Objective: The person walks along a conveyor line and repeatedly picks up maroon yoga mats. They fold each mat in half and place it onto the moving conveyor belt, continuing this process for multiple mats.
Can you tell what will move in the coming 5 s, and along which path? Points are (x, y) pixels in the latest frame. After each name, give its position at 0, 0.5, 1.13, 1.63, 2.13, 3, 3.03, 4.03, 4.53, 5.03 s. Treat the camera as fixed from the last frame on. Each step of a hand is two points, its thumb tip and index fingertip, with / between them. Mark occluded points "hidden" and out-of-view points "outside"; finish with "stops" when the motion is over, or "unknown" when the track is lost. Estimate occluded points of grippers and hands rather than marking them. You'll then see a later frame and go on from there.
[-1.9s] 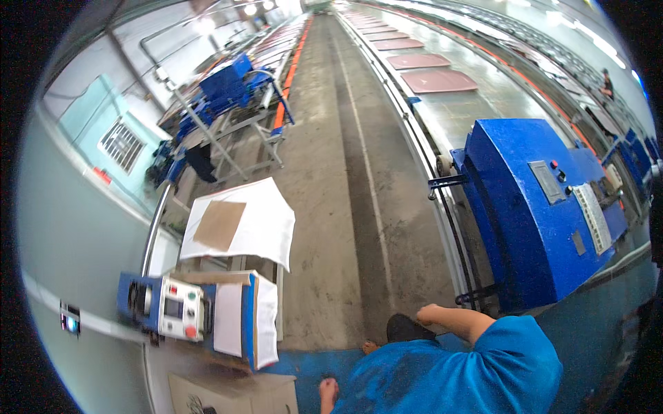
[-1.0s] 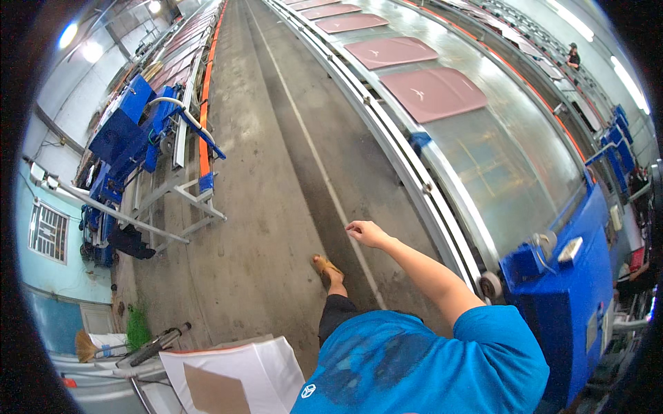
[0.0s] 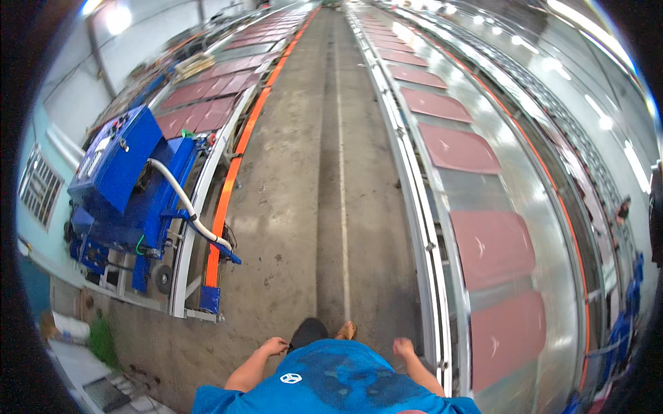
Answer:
left hand: (286, 344)/(285, 343) (280, 284)/(280, 290) (262, 186)/(261, 192) (274, 115)/(274, 120) (295, 65)/(296, 67) (295, 64)/(294, 67) (297, 63)/(296, 66) (316, 41)/(316, 43) stops
right hand: (394, 341)/(395, 348) (359, 207)/(358, 207) (353, 182)/(354, 186) (313, 86)/(312, 87) (336, 115)/(337, 118) (336, 49)/(336, 51) (337, 52)/(337, 54) (344, 32)/(345, 32) (346, 51)/(346, 53) (351, 36)/(351, 37)

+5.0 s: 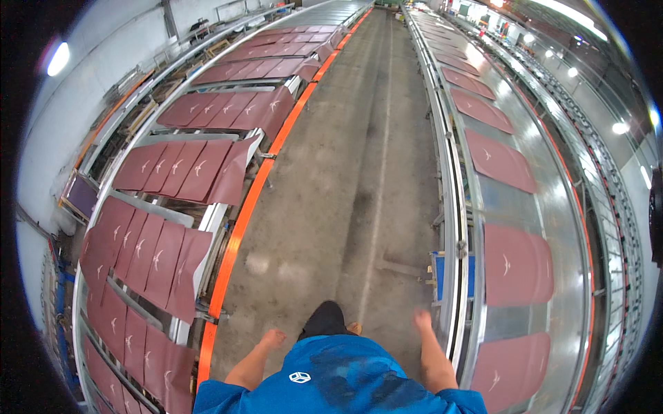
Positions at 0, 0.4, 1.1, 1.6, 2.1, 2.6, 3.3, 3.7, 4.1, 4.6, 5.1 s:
left hand: (297, 332)/(297, 332) (309, 286)/(307, 290) (344, 144)/(342, 146) (345, 129)/(344, 133) (345, 66)/(344, 69) (354, 48)/(352, 50) (340, 27)/(338, 29) stops
right hand: (426, 316)/(426, 318) (419, 198)/(419, 199) (420, 161)/(421, 164) (405, 80)/(403, 80) (403, 96)/(404, 100) (380, 42)/(380, 44) (347, 15)/(347, 17) (348, 21)/(348, 24) stops

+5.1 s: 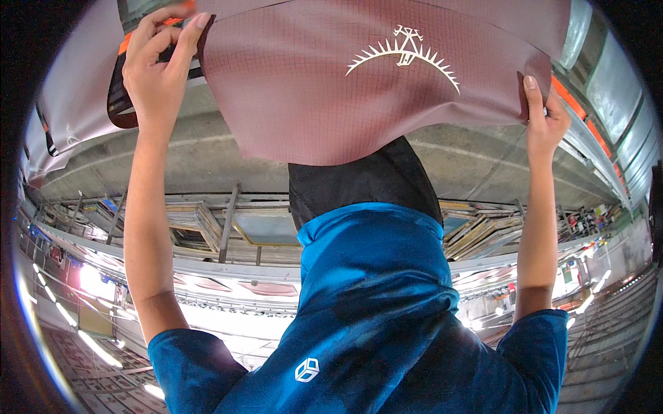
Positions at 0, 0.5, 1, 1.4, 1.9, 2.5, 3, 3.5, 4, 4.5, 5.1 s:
left hand: (201, 22)/(192, 30) (207, 21)/(191, 38) (202, 12)/(187, 24) (200, 4)/(186, 19) outside/(182, 15) (202, 1)/(182, 26) (214, 25)/(199, 34) (208, 26)/(197, 31) unknown
right hand: (528, 80)/(527, 79) (528, 81)/(527, 79) (544, 80)/(535, 93) (561, 82)/(546, 96) unknown

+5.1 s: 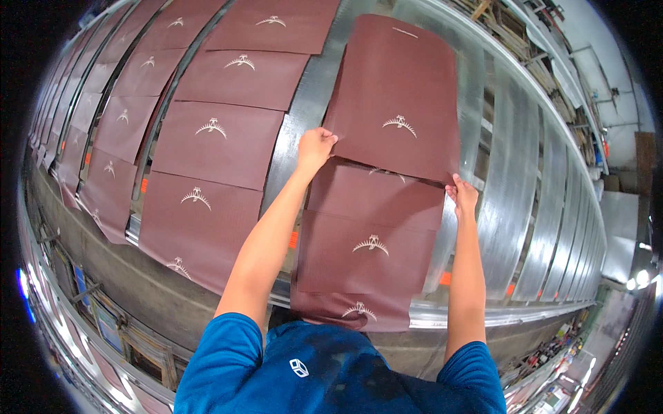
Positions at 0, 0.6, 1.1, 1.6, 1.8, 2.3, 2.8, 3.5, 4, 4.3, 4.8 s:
stack of maroon printed mats: (399, 98) (392, 138) (393, 143) (391, 144) (395, 145) (376, 199) (380, 208) (395, 270) (362, 283) (361, 281) (361, 272)
left hand: (334, 139)/(329, 139) (312, 179)/(306, 180) (311, 185)/(303, 184) (312, 183)/(302, 177) (314, 184)/(308, 181) (295, 249)/(290, 248) (295, 254)/(289, 252) (293, 279)/(290, 280) (288, 308)/(287, 309) (281, 299)/(279, 293) (284, 290)/(282, 285)
right hand: (454, 175)/(452, 179) (434, 213)/(431, 213) (436, 214)/(437, 212) (435, 211)/(435, 209) (437, 213)/(436, 212) (422, 272)/(420, 272) (417, 274)/(420, 272) (431, 295)/(428, 291) (410, 327)/(409, 327) (399, 330)/(398, 328) (395, 313)/(402, 309)

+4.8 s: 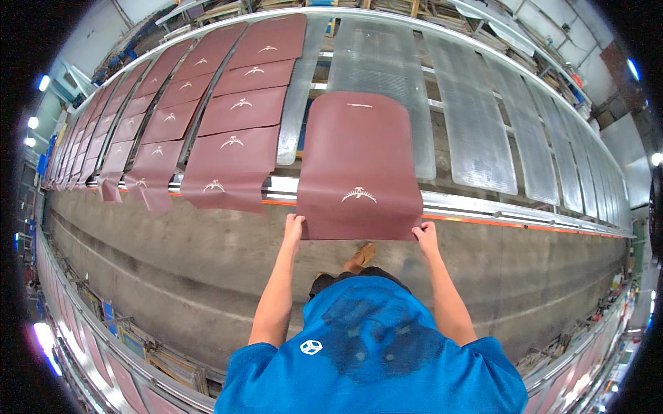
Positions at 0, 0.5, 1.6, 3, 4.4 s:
stack of maroon printed mats: (358, 166) (354, 168) (356, 126) (373, 124) (373, 124)
stack of maroon printed mats: (247, 98) (247, 98) (247, 98) (247, 98) (252, 56)
left hand: (302, 216)/(301, 216) (302, 208)/(306, 208) (308, 154)/(300, 165) (220, 176)/(218, 174) (180, 183)/(180, 182)
right hand: (413, 228)/(419, 224) (412, 207)/(415, 213) (410, 160)/(413, 169) (291, 164)/(289, 162) (263, 80)/(263, 78)

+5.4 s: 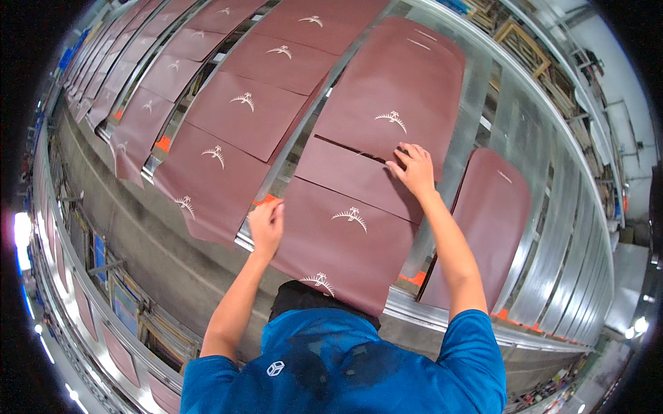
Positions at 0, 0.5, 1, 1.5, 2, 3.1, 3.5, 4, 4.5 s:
stack of maroon printed mats: (396, 98) (397, 90) (405, 80) (394, 96) (371, 160) (366, 163) (359, 183) (361, 178) (353, 227)
left hand: (282, 204)/(277, 198) (321, 126)/(314, 123) (335, 98)/(325, 95) (322, 120)/(315, 121) (308, 161)/(296, 158) (289, 168)/(284, 166) (278, 221)/(270, 216) (297, 208)/(287, 198) (288, 261)/(283, 244)
right hand: (397, 161)/(402, 151) (423, 171)/(420, 172) (442, 142)/(441, 144) (436, 165)/(434, 173) (416, 206)/(423, 214) (415, 228)/(413, 232) (392, 268)/(399, 275) (399, 263)/(411, 257) (408, 309)/(413, 299)

